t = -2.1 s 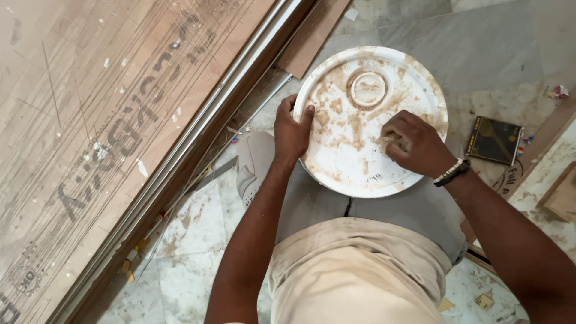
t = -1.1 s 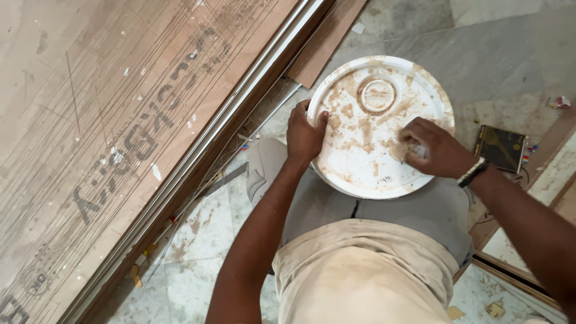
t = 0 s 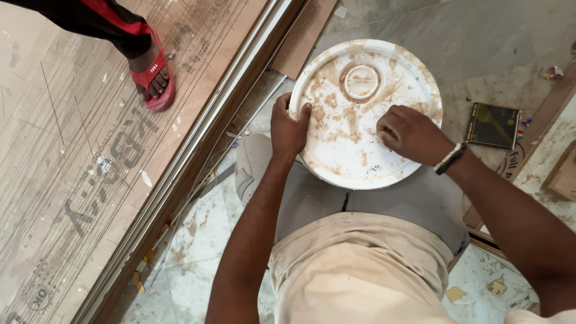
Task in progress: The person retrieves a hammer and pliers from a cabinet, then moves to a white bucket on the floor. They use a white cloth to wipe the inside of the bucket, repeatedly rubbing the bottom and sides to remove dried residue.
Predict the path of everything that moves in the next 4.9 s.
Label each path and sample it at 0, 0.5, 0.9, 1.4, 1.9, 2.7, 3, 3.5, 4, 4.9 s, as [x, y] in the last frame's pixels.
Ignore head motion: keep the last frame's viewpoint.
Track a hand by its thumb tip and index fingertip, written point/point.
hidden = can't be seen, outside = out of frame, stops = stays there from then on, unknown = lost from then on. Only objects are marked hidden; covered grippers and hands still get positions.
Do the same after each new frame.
right hand: [382, 136]/[385, 130] [414, 109]/[413, 115] [419, 113]/[424, 120] [424, 110]/[428, 118] [418, 112]/[421, 118] [416, 113]/[421, 120] [425, 109]/[428, 119] [432, 110]/[433, 117] [451, 112]/[458, 108] [437, 111]/[451, 108]

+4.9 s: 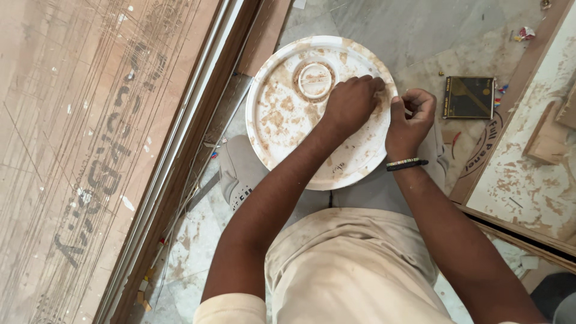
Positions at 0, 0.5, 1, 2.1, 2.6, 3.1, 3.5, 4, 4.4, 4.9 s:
left hand: [376, 100]/[379, 89] [379, 96]/[378, 94] [379, 98]/[377, 92] [237, 103]/[216, 99] [279, 108]/[240, 94] [279, 110]/[243, 95] [277, 112]/[245, 96] [266, 119]/[244, 94] [264, 127]/[242, 98] [260, 126]/[243, 97]
right hand: [396, 99]/[409, 94] [394, 101]/[407, 96] [394, 99]/[406, 95] [374, 106]/[378, 103] [371, 110]/[373, 108] [335, 104]/[335, 104] [378, 76]/[374, 59] [323, 115]/[321, 106] [322, 111]/[326, 107] [326, 104]/[326, 92]

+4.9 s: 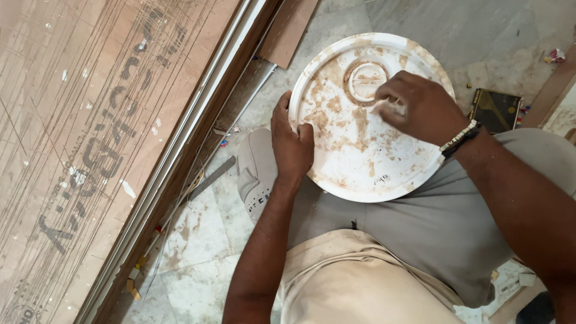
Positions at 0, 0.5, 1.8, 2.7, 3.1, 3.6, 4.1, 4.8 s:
left hand: [302, 127]/[286, 93] [302, 125]/[288, 94] [300, 123]/[287, 101] [321, 62]/[311, 58] [321, 59]/[308, 54] [319, 61]/[313, 58] [317, 66]/[312, 65] [272, 105]/[271, 109]
right hand: [381, 112]/[382, 99] [407, 85]/[411, 82] [340, 60]/[339, 42] [329, 54]/[326, 50] [328, 55]/[324, 53] [332, 58]/[334, 55] [375, 72]/[372, 65] [326, 108]/[323, 99]

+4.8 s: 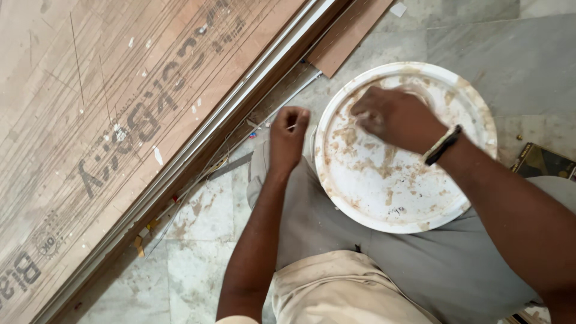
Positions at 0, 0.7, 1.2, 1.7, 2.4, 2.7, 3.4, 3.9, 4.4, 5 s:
left hand: [307, 110]/[306, 114] [319, 106]/[321, 110] [321, 106]/[323, 110] [321, 106]/[323, 109] [322, 109]/[325, 111] [323, 110]/[326, 113] [323, 111]/[324, 115] [322, 110]/[321, 115] [338, 122]/[323, 110] [335, 125]/[326, 112]
right hand: [359, 126]/[358, 117] [342, 143]/[334, 132] [378, 89]/[382, 86] [341, 151]/[337, 143] [363, 119]/[363, 116] [359, 136]/[352, 127] [353, 135]/[357, 128] [349, 148]/[354, 142] [348, 143]/[355, 135] outside

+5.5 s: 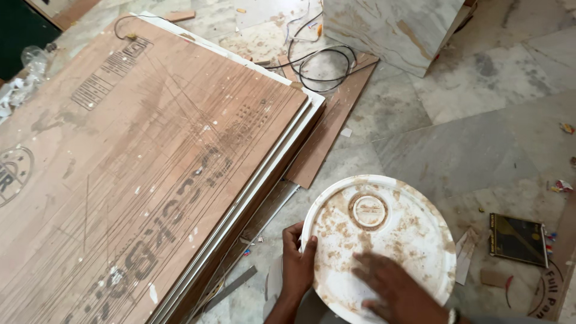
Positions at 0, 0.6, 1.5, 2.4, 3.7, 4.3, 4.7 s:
white plastic bucket with stained lid: [378, 252] [377, 247] [330, 218] [319, 203] [377, 223] stops
left hand: [314, 237]/[304, 226] [314, 239]/[303, 229] [315, 216]/[302, 210] [323, 210]/[309, 203] [318, 222]/[306, 220] stops
right hand: [361, 303]/[355, 268] [352, 285]/[348, 262] unknown

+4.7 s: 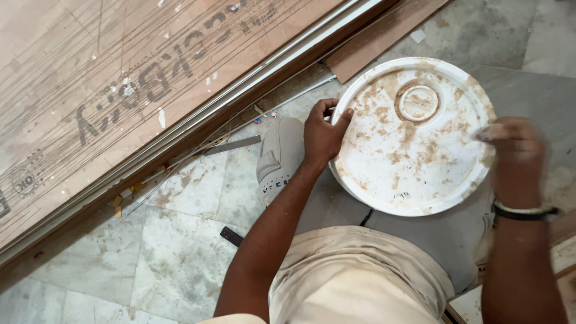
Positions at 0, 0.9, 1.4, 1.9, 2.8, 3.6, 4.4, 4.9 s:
left hand: [352, 111]/[339, 106] [350, 110]/[338, 105] [352, 108]/[340, 103] [350, 109]/[337, 105] [348, 109]/[336, 106] [350, 109]/[337, 106] [360, 140]/[357, 131] [360, 143]/[356, 138]
right hand: [482, 127]/[477, 124] [396, 161]/[402, 157] [510, 151]/[533, 134] [385, 134]/[388, 121] [381, 140]/[385, 133] [543, 131]/[547, 130] [460, 122]/[490, 101] [462, 120]/[489, 101]

